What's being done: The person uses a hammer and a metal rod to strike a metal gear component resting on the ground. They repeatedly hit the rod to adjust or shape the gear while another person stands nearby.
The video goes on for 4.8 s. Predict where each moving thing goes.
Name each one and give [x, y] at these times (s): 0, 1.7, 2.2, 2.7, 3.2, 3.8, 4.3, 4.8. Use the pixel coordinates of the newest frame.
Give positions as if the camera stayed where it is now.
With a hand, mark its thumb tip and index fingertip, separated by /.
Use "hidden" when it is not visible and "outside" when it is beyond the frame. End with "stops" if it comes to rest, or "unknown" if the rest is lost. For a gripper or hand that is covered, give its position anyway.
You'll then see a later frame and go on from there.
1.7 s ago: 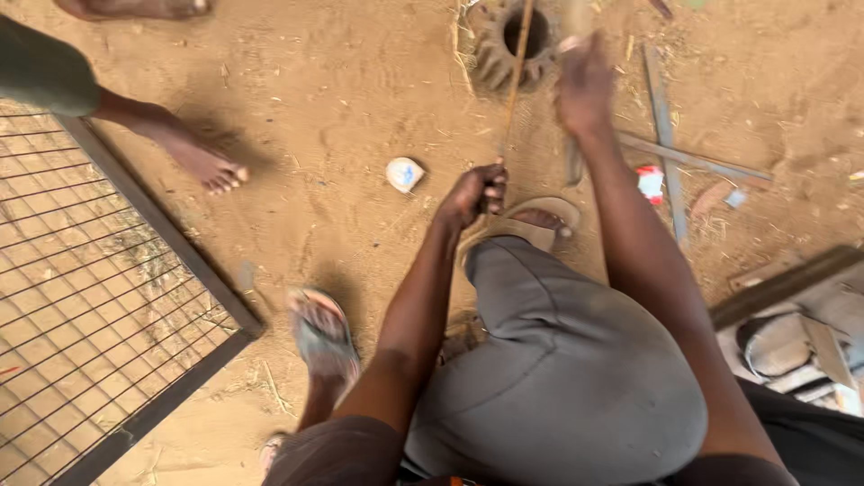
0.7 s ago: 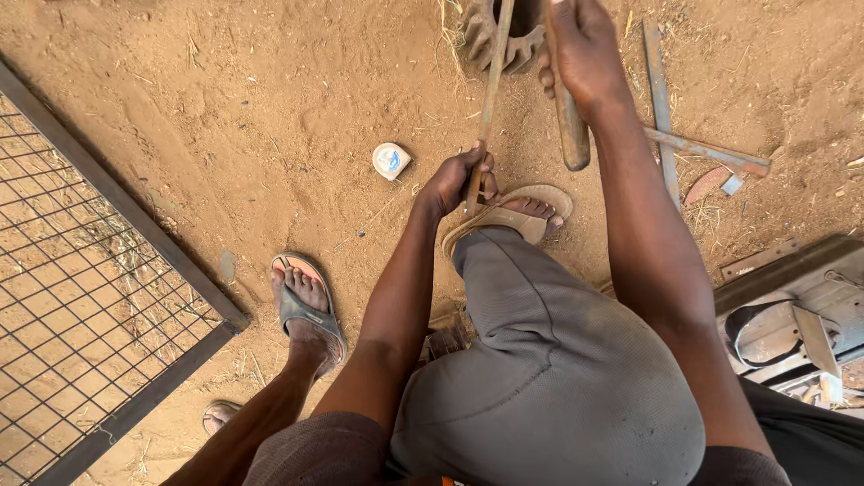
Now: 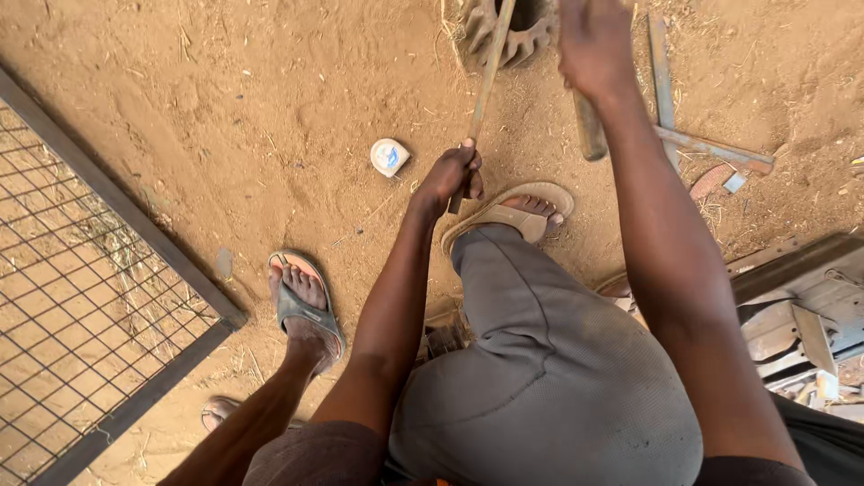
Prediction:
wooden-handled hammer: [581, 74] [687, 185] [748, 175] [750, 303] [696, 252] [701, 251] [701, 258] outside
rusty flat metal rod: [486, 88] [601, 65] [852, 42] [845, 61] [832, 97] [824, 119] [757, 121] [750, 128]
metal gear: [506, 27] outside outside stops
left hand: [468, 137]/[472, 167] [589, 133]/[588, 129] [787, 116]/[793, 111] [804, 106]/[800, 115] [823, 98]/[824, 118] [836, 94]/[830, 119] [740, 134]/[732, 154] [701, 159]/[684, 176]
right hand: outside/[563, 9] [743, 133]/[783, 132] [650, 146]/[657, 142] [688, 248]/[681, 248] [642, 238]/[644, 241] [648, 241]/[647, 242] [651, 245]/[638, 255] [789, 175]/[788, 171]

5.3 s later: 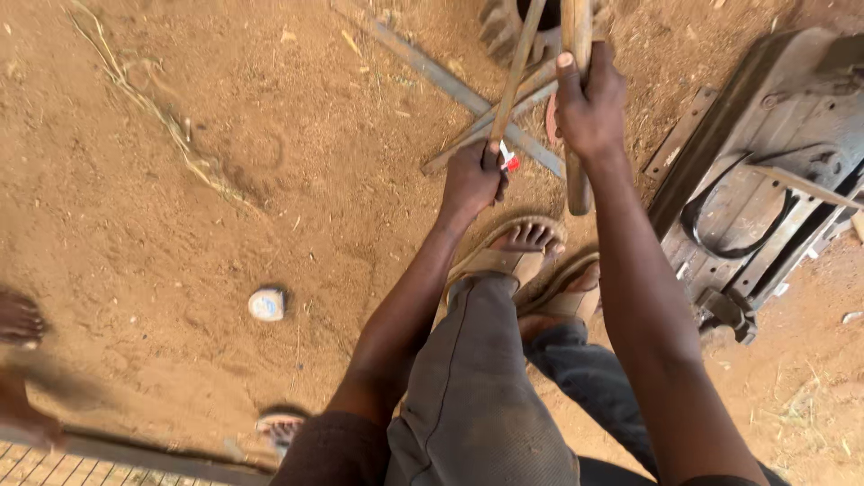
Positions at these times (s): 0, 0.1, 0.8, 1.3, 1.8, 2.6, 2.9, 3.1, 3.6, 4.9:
wooden-handled hammer: [576, 61] [583, 57] [580, 106] [580, 107] [607, 89] [591, 63] [584, 109] [580, 107] [585, 110] [597, 91]
rusty flat metal rod: [517, 68] [518, 65] [554, 57] [534, 63] [520, 86] [514, 82] [525, 77] [529, 55] [541, 59] [521, 81]
left hand: [499, 143]/[502, 166] [496, 146]/[501, 166] [537, 45]/[561, 74] [533, 116]/[535, 121] [502, 113]/[506, 152] [491, 138]/[495, 175] [511, 73]/[520, 120] [525, 22]/[532, 82] [539, 45]/[553, 86] [504, 107]/[518, 126]
right hand: [570, 54]/[573, 65] [577, 62]/[573, 74] [569, 123]/[575, 125] [574, 117]/[573, 126] [614, 106]/[605, 97] [590, 56]/[582, 67] [580, 114]/[575, 126] [576, 112]/[571, 123] [581, 112]/[575, 125] [588, 93]/[585, 104]

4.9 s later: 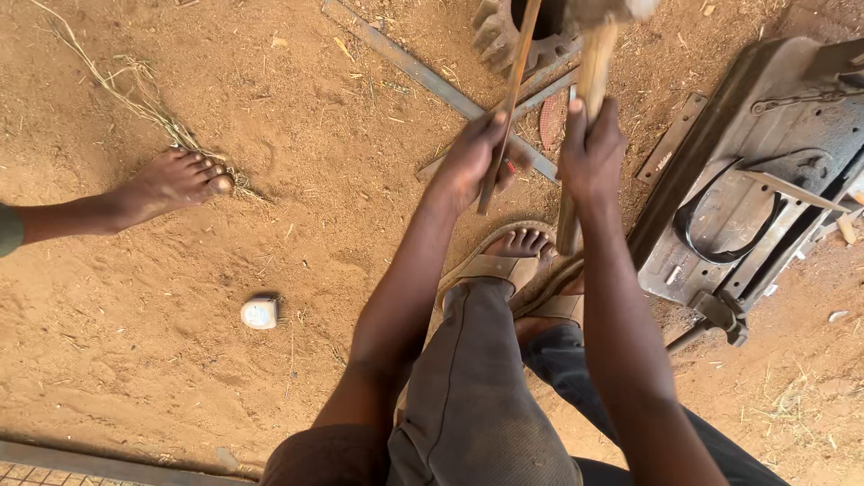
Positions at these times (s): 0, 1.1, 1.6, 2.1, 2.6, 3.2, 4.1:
wooden-handled hammer: [589, 101] [590, 114] [626, 197] [618, 222] [618, 228] [602, 225] [571, 61]
rusty flat metal rod: [514, 88] [565, 55] [550, 85] [545, 76] [539, 64] [524, 66] [518, 75]
left hand: [497, 113]/[512, 132] [544, 16]/[570, 42] [545, 111]/[538, 127] unknown
right hand: [580, 100]/[577, 111] [572, 116]/[580, 126] [617, 194]/[613, 205] [614, 218]/[613, 230] [610, 219]/[611, 234] [601, 220]/[596, 233] [571, 58]/[576, 57]

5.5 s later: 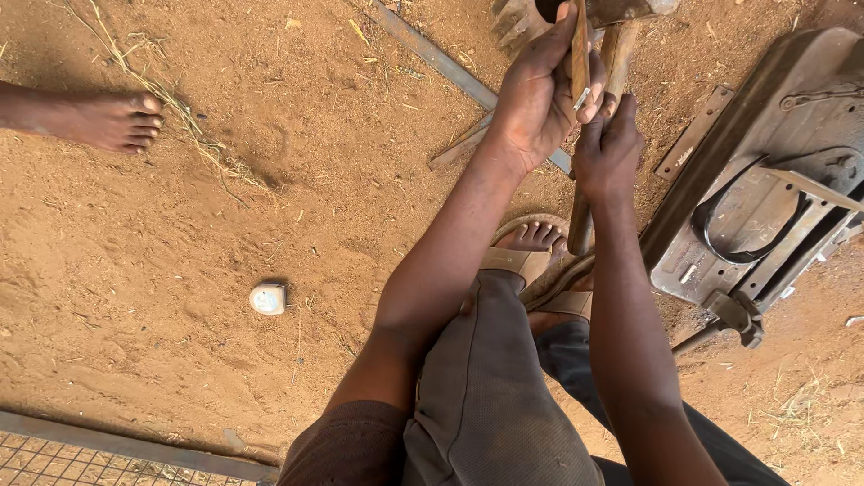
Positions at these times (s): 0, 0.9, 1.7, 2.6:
wooden-handled hammer: [607, 94] [619, 62] [612, 41] [627, 196]
rusty flat metal rod: [581, 47] [536, 75] [525, 70] [329, 139]
left hand: [561, 15]/[587, 49] [508, 134]/[512, 160] [493, 153]/[494, 180] [487, 155]/[479, 127]
right hand: [597, 101]/[603, 109] [607, 63]/[606, 68] [605, 33]/[599, 35] [619, 194]/[622, 205]

